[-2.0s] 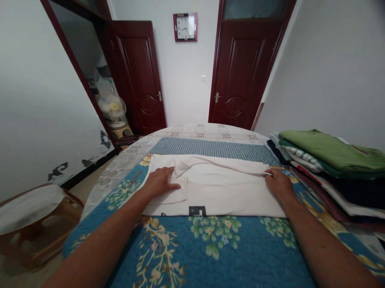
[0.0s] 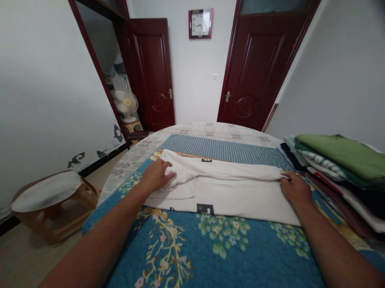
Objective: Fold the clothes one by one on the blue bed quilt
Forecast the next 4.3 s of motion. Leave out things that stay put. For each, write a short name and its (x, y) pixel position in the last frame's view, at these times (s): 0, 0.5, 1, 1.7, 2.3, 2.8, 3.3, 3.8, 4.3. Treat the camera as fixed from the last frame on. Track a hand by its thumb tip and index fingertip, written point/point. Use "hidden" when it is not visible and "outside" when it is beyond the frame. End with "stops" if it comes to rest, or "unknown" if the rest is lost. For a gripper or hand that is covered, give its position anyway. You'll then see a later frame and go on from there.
left hand: (173, 175)/(172, 168) (173, 178)/(175, 177) (164, 169)/(163, 170) (160, 158)/(159, 157) (188, 183)/(187, 174) (188, 182)/(183, 186) (191, 172)/(190, 172) (188, 171)/(187, 172) (190, 174)/(189, 173)
right hand: (285, 178)/(281, 175) (289, 177)/(285, 172) (287, 179)/(282, 177) (290, 180)/(287, 180) (290, 180)/(284, 176) (301, 179)/(293, 175) (283, 168)/(280, 169) (278, 161)/(279, 163) (286, 171)/(283, 167)

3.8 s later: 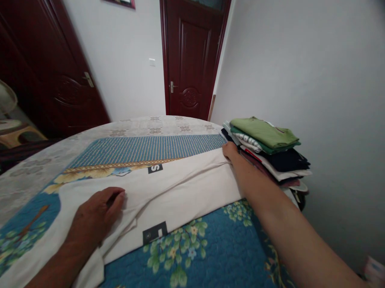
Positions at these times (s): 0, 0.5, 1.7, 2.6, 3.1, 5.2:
white printed T-shirt: (168, 194) (168, 195) (166, 197) (168, 199) (166, 204) (169, 206)
left hand: (122, 195)/(123, 194) (128, 196)/(128, 194) (119, 200)/(123, 197) outside/(103, 280) outside (94, 205)/(95, 194)
right hand: (222, 148)/(222, 149) (228, 155)/(225, 152) (238, 166)/(235, 160) (226, 171)/(226, 166) (224, 175)/(222, 170) (152, 188)/(154, 195)

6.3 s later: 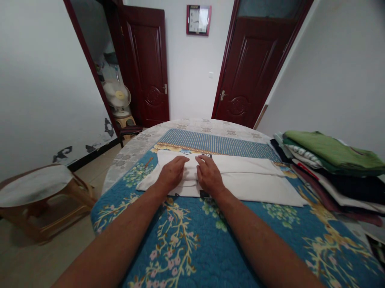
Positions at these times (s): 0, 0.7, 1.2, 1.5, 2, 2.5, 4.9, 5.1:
white printed T-shirt: (220, 176) (219, 175) (212, 174) stops
left hand: (182, 166)/(189, 160) (190, 175)/(182, 162) (190, 174)/(180, 161) (189, 174)/(180, 160) (195, 166)/(191, 156) (191, 159)/(182, 152) (206, 170)/(206, 169) (206, 170)/(207, 169)
right hand: (198, 167)/(195, 158) (193, 175)/(200, 165) (221, 169)/(225, 162) (254, 166)/(257, 162) (254, 167)/(253, 159) (258, 162)/(261, 159) (277, 165)/(275, 165) (263, 158)/(262, 159)

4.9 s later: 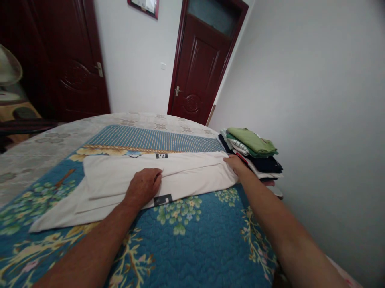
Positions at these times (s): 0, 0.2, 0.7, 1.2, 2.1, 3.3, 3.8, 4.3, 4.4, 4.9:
white printed T-shirt: (165, 176) (165, 176) (147, 175) (143, 175) (142, 179) (149, 179) (145, 180) (141, 181) stops
left hand: (160, 176)/(161, 173) (160, 176)/(161, 174) (160, 176)/(161, 174) (160, 177)/(161, 175) (164, 182)/(168, 175) (187, 196)/(182, 199) (188, 198)/(184, 178) stops
right hand: (223, 159)/(222, 158) (213, 154)/(213, 155) (187, 167)/(186, 160) (181, 166)/(180, 162) (194, 186)/(195, 184) (202, 177)/(200, 177) (186, 182)/(184, 172) (176, 164)/(176, 157) (173, 161)/(174, 154) (181, 156)/(185, 153)

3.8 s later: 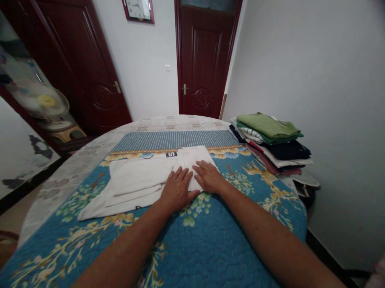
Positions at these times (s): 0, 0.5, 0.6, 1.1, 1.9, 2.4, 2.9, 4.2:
white printed T-shirt: (156, 178) (154, 178) (154, 178) (154, 179) (156, 178) (158, 177) (159, 178) (141, 183)
left hand: (197, 192)/(193, 173) (198, 194)/(193, 177) (198, 194)/(193, 176) (198, 194)/(193, 176) (199, 194)/(193, 176) (152, 174)/(152, 170) (139, 174)/(142, 175) (147, 180)/(151, 168)
right hand: (195, 177)/(193, 167) (185, 161)/(185, 153) (182, 158)/(183, 151) (189, 152)/(193, 149) (204, 173)/(209, 163) (218, 167)/(217, 164) (207, 163)/(209, 164) (169, 169)/(169, 161)

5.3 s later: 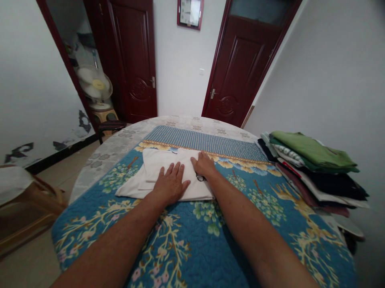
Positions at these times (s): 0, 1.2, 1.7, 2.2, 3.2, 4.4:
white printed T-shirt: (170, 173) (170, 172) (169, 173) (171, 174) (218, 181) (195, 178)
left hand: (188, 181)/(184, 166) (184, 178)/(180, 171) (180, 179)/(178, 177) (173, 179)/(176, 177) (181, 174)/(183, 172) (186, 176)/(186, 163)
right hand: (192, 158)/(199, 153) (194, 190)/(201, 175) (200, 184)/(204, 170) (199, 168)/(200, 172) (243, 167)/(241, 167) (196, 176)/(201, 165)

